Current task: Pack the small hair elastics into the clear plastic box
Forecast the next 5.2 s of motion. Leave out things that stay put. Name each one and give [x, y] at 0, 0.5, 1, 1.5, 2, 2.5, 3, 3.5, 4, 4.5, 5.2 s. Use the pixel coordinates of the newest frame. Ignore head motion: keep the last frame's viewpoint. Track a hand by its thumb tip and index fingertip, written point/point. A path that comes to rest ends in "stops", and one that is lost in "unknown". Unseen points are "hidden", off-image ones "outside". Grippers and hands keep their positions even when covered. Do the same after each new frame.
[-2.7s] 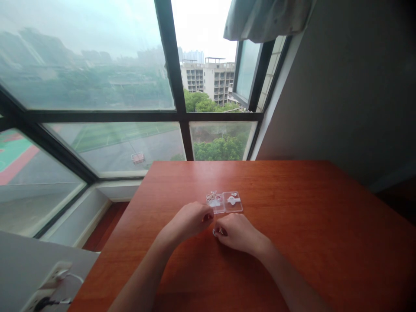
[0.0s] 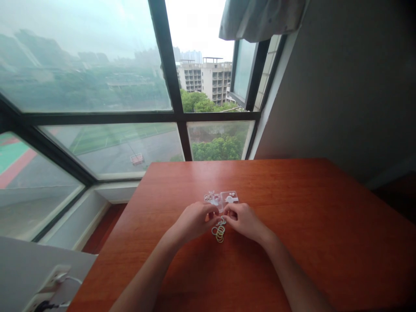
pale blue hair elastic: [220, 216] [214, 210] [206, 204] hidden hidden hidden hidden hidden hidden hidden hidden
pale blue hair elastic: [225, 222] [225, 222] [222, 221] [224, 216] [226, 210] [221, 207] [215, 202] hidden hidden hidden hidden
pale blue hair elastic: [216, 222] [216, 222] [216, 222] [216, 222] [215, 222] [209, 213] [205, 205] [209, 204] hidden hidden hidden
pale blue hair elastic: [221, 221] [221, 221] [221, 221] [221, 221] [221, 221] [221, 221] [221, 221] [221, 221] [220, 222] [221, 208] [218, 201]
left hand: [218, 219]/[217, 220] [211, 213]/[213, 216] [205, 207]/[206, 207] [207, 209]/[209, 211] [212, 223]/[213, 226] [205, 216]/[207, 219] [201, 208]/[203, 211] [206, 208]/[207, 211] [209, 218]/[211, 223] [209, 228]/[211, 232] [210, 223]/[211, 228]
right hand: [225, 217]/[224, 218] [223, 214]/[222, 216] [227, 220]/[224, 221] [228, 218]/[226, 220] [228, 210]/[228, 212] [224, 208]/[223, 209] [218, 202]/[215, 202] [228, 214]/[225, 215] [225, 221]/[223, 222] [224, 210]/[223, 210] [222, 204]/[219, 203]

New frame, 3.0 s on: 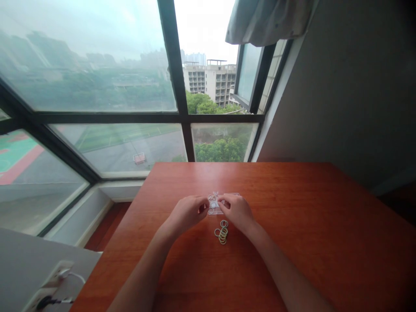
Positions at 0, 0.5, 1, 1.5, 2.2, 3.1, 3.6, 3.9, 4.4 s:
pale blue hair elastic: [223, 223] [223, 223] [222, 223] [224, 210] [221, 202] hidden hidden hidden hidden
pale green hair elastic: [217, 231] [217, 231] [217, 231] [217, 231] [217, 227] [211, 206] hidden hidden hidden
pale green hair elastic: [225, 224] [225, 224] [225, 224] [225, 224] [225, 224] [225, 225] [221, 204] [214, 201] hidden
left hand: [204, 209]/[206, 212] [209, 208]/[210, 212] [212, 219]/[214, 224] [211, 229]/[214, 233] [213, 224]/[213, 229] [208, 208]/[209, 210] [211, 229]/[214, 235] [209, 232]/[213, 238] [217, 234]/[221, 236]
right hand: [221, 204]/[218, 203] [231, 215]/[228, 217] [228, 223]/[225, 224] [227, 211]/[226, 212] [225, 206]/[222, 205] [228, 224]/[227, 225] [225, 207]/[223, 207] [219, 204]/[215, 203] [234, 208]/[232, 209]

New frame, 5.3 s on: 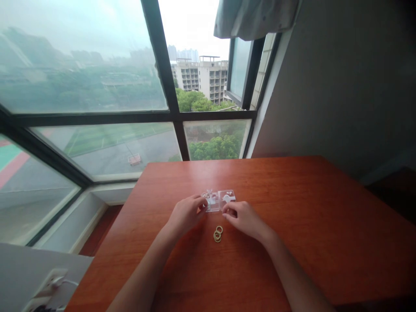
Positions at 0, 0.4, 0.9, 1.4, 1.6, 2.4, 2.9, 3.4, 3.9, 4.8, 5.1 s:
yellow hair elastic: [219, 229] [220, 228] [218, 225] [214, 198] [214, 199] hidden hidden hidden hidden hidden hidden
yellow hair elastic: [217, 234] [217, 234] [217, 234] [217, 234] [217, 232] [212, 205] [208, 201] hidden hidden hidden hidden
yellow hair elastic: hidden hidden hidden [220, 229] [220, 229] [220, 229] [219, 227] [218, 226] [216, 203] hidden hidden
yellow hair elastic: [217, 238] [217, 238] [217, 238] [217, 238] [217, 238] [217, 238] [217, 238] [217, 238] [217, 238] [217, 230] [212, 207]
left hand: [203, 207]/[205, 210] [203, 209]/[205, 212] [203, 212]/[205, 217] [209, 232]/[212, 234] [211, 235]/[215, 237] [211, 208]/[213, 211] [206, 204]/[209, 205] [206, 206]/[209, 209] [209, 220]/[209, 226] [211, 231]/[212, 235] [209, 207]/[211, 210]
right hand: [226, 215]/[224, 216] [223, 225]/[220, 225] [221, 224]/[219, 225] [218, 198]/[217, 199] [218, 200]/[216, 199] [225, 213]/[223, 215] [222, 225]/[218, 226] [221, 228]/[217, 230] [220, 202]/[218, 202] [226, 207]/[224, 208] [226, 215]/[223, 217]

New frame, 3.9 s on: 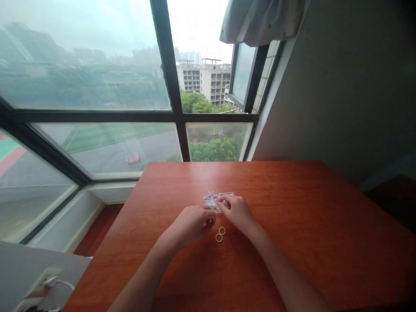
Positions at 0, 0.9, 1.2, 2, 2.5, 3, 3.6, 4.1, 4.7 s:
clear plastic lid with white label: [227, 195] [227, 195] [227, 195] [227, 195] [227, 195] [227, 195] [227, 195] [230, 203] [220, 206]
yellow hair elastic: [219, 237] [218, 232] [213, 209] hidden hidden hidden hidden hidden hidden
yellow hair elastic: [222, 231] [222, 231] [222, 231] [223, 215] [219, 204] hidden hidden hidden hidden
left hand: [210, 222]/[210, 228] [212, 233]/[213, 237] [210, 209]/[212, 211] [207, 207]/[209, 209] [206, 209]/[207, 213] [205, 203]/[207, 203] [208, 202]/[209, 201] [207, 214]/[205, 189] [214, 217]/[213, 190]
right hand: [221, 204]/[219, 204] [227, 209]/[225, 210] [227, 217]/[223, 219] [222, 214]/[221, 215] [222, 202]/[219, 202] [229, 201]/[227, 202] [230, 201]/[227, 202] [225, 215]/[223, 194] [215, 214]/[213, 197]

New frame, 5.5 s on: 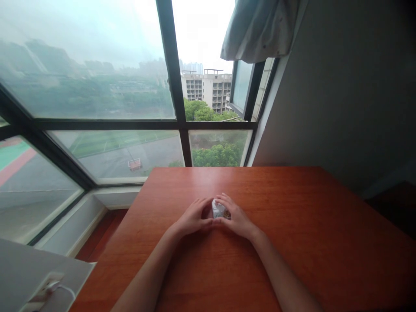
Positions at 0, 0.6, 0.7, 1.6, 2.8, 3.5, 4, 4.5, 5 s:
clear plastic box base: [219, 210] [218, 208] [220, 207] [260, 199] [262, 198] [219, 212] [217, 213] [194, 199] [183, 198]
clear plastic lid with white label: [220, 208] [219, 205] [221, 204] [261, 196] [262, 195] [220, 210] [225, 206] [230, 202] [229, 201]
left hand: [217, 222]/[219, 200] [212, 208]/[212, 198] [211, 207]/[211, 200] [216, 215]/[221, 207] [215, 216]/[221, 211] [216, 225]/[219, 200] [219, 227]/[218, 200] [198, 210]/[199, 187] [181, 207]/[189, 188]
right hand: [218, 217]/[214, 201] [216, 218]/[217, 201] [222, 214]/[221, 198] [222, 213]/[216, 208] [244, 199]/[240, 194] [215, 215]/[220, 199] [221, 206]/[222, 198] [228, 201]/[226, 195] [227, 202]/[226, 196]

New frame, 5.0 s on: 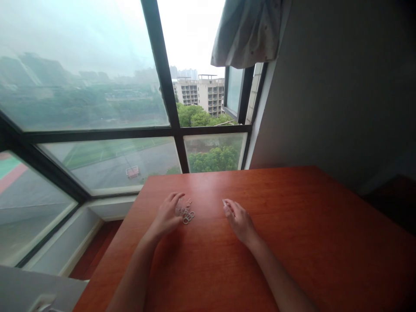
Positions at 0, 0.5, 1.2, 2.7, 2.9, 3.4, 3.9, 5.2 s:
clear plastic box base: [179, 207] [173, 202] [209, 212] [186, 199] stops
clear plastic lid with white label: [227, 207] [231, 207] [227, 211] [201, 204] stops
left hand: [178, 216]/[186, 195] [178, 207]/[176, 189] [208, 222]/[205, 200] [213, 221]/[214, 224] [213, 223]/[214, 226] [213, 223]/[213, 226] [213, 223]/[214, 226] [207, 218]/[210, 220]
right hand: [225, 208]/[223, 201] [229, 209]/[226, 198] [233, 207]/[232, 200] [219, 219]/[218, 225] stops

